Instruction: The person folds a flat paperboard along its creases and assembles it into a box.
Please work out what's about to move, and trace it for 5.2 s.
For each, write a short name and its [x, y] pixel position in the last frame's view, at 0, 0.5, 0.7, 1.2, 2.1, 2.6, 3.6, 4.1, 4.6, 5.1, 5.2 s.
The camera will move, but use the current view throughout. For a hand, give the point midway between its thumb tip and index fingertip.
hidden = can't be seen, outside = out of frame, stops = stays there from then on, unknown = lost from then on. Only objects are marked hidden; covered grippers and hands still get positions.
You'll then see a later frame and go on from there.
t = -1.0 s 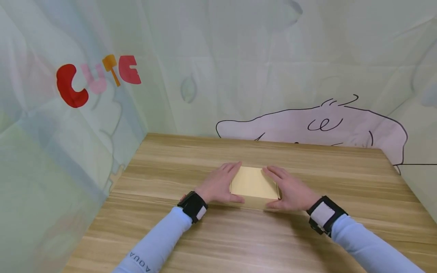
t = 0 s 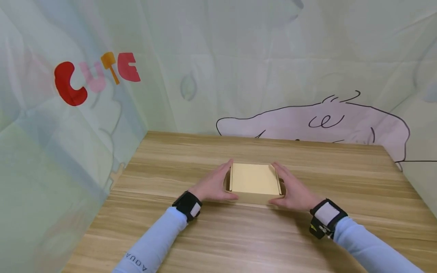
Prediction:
tan cardboard box: [255, 184] [255, 182] [255, 182] [255, 179] [254, 172] [253, 175] stops
left hand: [240, 178] [244, 183] [244, 185] [243, 181] [235, 170] [236, 171] [242, 172] [246, 168] [246, 169] [240, 167] [239, 167]
right hand: [275, 182] [277, 182] [276, 183] [277, 181] [281, 166] [280, 166] [273, 176] stops

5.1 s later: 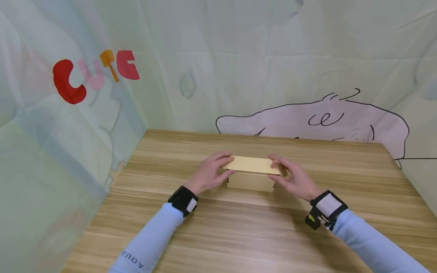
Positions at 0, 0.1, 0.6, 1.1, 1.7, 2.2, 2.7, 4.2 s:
left hand: [239, 165] [239, 165] [237, 164] [237, 165] [237, 164] [236, 160] [236, 158] [238, 148]
right hand: [276, 173] [276, 173] [278, 172] [279, 170] [280, 169] [279, 165] [281, 161] [280, 149]

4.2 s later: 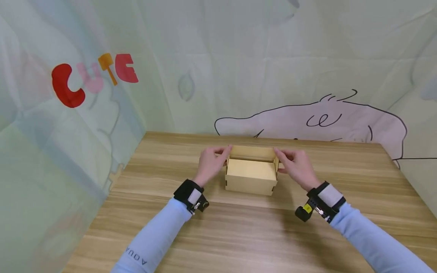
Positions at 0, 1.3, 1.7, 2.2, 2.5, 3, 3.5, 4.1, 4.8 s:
left hand: [236, 149] [236, 156] [234, 162] [244, 167] [244, 167] [245, 167] [246, 166] [237, 151] [239, 157]
right hand: [279, 150] [278, 159] [278, 166] [270, 173] [270, 172] [270, 170] [270, 170] [275, 158] [274, 160]

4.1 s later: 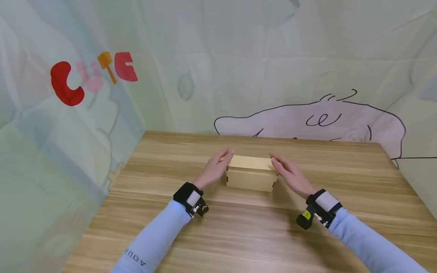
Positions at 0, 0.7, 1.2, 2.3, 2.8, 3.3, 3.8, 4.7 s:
left hand: [236, 150] [239, 156] [237, 157] [239, 158] [236, 166] [236, 166] [234, 167] [239, 167]
right hand: [275, 158] [274, 159] [276, 162] [273, 164] [271, 167] stops

